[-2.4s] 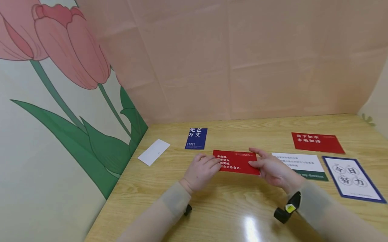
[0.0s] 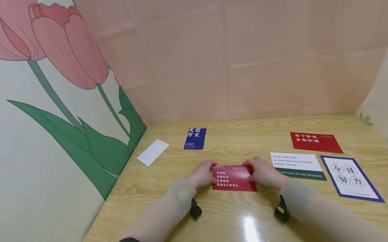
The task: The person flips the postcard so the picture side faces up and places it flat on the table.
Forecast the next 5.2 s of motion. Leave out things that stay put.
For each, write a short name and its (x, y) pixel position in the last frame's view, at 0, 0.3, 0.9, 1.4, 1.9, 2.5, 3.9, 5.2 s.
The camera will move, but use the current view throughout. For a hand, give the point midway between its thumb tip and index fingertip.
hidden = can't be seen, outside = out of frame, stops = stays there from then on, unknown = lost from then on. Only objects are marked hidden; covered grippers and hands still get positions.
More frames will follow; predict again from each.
red postcard with four lines of white text and a white back: (234, 177) (234, 178) (232, 179) (235, 178) (238, 171) (240, 154) (244, 137) (244, 137)
dark green postcard with a white back: (153, 153) (153, 153) (153, 153) (153, 153) (153, 153) (153, 153) (154, 153) (202, 174)
left hand: (225, 173) (225, 172) (228, 179) (237, 189) (238, 182) (225, 168) (169, 159) (210, 192)
right hand: (251, 173) (252, 173) (246, 180) (240, 200) (239, 193) (243, 172) (246, 149) (245, 152)

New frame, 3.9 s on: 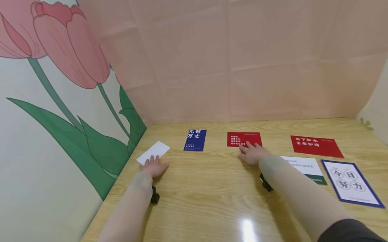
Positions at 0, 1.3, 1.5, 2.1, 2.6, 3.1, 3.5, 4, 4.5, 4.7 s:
dark green postcard with a white back: (153, 154) (202, 176) (209, 177) (234, 182) (239, 190) (240, 189) (240, 189) (240, 189) (240, 187) (239, 185)
left hand: (169, 160) (210, 194) unknown
right hand: (246, 151) (245, 155) (244, 162) (252, 185) (259, 190) (259, 186) (260, 185) (260, 187) (260, 184) (259, 181)

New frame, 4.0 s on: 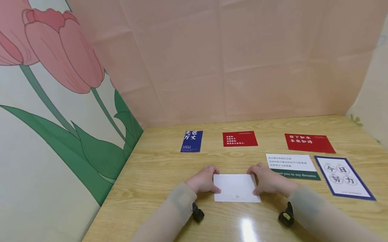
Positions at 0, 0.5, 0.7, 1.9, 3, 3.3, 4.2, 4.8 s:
dark green postcard with a white back: (236, 188) (236, 186) (235, 184) (233, 167) (231, 169) (231, 172) (235, 180) (235, 182)
left hand: (228, 184) (228, 181) (227, 176) (222, 169) (221, 162) (221, 166) (228, 193) (229, 186)
right hand: (256, 185) (256, 183) (255, 179) (256, 159) (251, 161) (251, 163) (237, 161) (236, 162)

